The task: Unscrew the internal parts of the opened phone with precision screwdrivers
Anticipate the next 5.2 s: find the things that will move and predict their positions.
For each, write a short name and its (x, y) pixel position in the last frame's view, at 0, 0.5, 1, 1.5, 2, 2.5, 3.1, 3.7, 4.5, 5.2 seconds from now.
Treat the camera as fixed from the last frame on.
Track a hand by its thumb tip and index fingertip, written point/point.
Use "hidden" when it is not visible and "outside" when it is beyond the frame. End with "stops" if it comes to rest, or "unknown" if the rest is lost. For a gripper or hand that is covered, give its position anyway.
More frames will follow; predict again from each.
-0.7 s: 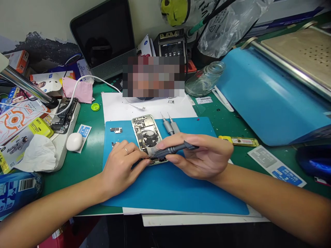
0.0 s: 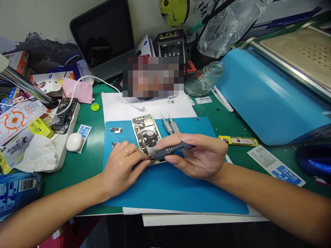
dark gray precision screwdriver: (170, 150) (166, 151) (167, 151) (168, 151) (169, 151) (170, 152) (170, 152) (168, 152) (164, 154) (163, 141)
left hand: (149, 160)/(148, 161) (149, 161)/(148, 162) (151, 161)/(149, 163) (151, 162)/(150, 162) (151, 163)/(151, 160) (150, 162)/(150, 160) (150, 162)/(149, 161) (150, 161)/(150, 161) (150, 163)/(150, 160) (153, 179)/(149, 175)
right hand: (167, 158)/(186, 139) (162, 159)/(181, 138) (162, 160)/(180, 138) (164, 161)/(172, 142) (164, 160)/(176, 141) (164, 159)/(186, 137) (164, 160)/(178, 138) (163, 160)/(180, 138) (159, 162)/(171, 143) (157, 149)/(179, 132)

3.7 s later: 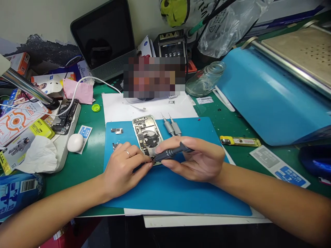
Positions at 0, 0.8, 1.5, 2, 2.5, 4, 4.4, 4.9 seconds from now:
dark gray precision screwdriver: (170, 153) (166, 155) (165, 142) (161, 147) (164, 136) (165, 138) (164, 134) (157, 147)
left hand: (151, 162)/(151, 162) (152, 164)/(151, 160) (155, 180)/(150, 176) (155, 181)/(156, 166) (155, 181)/(155, 166) stops
right hand: (165, 161)/(183, 139) (161, 163)/(173, 144) (158, 149)/(181, 133) (154, 150)/(168, 141) (156, 145)/(173, 122) (158, 147)/(176, 125) (160, 142)/(173, 118) (152, 155)/(160, 139)

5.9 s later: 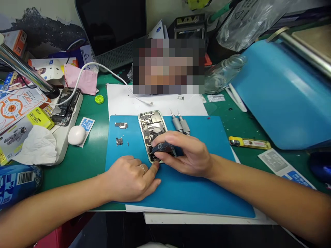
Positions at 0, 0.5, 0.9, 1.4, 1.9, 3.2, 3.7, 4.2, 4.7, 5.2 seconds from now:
dark gray precision screwdriver: (162, 147) (161, 151) (160, 153) (158, 153) (159, 152) (157, 155) stops
left hand: (160, 179)/(158, 165) (158, 174)/(156, 163) (157, 173)/(151, 166) (158, 173)/(153, 163) (158, 173)/(152, 163) (158, 173)/(153, 164) (158, 173)/(152, 165) (158, 174)/(151, 167) (158, 174)/(151, 166) (158, 173)/(153, 164)
right hand: (157, 154)/(165, 137) (164, 156)/(162, 147) (162, 163)/(160, 154) (166, 160)/(159, 155) (167, 158)/(159, 155) (170, 162)/(162, 160) (169, 162)/(163, 161) (166, 161)/(160, 159) stops

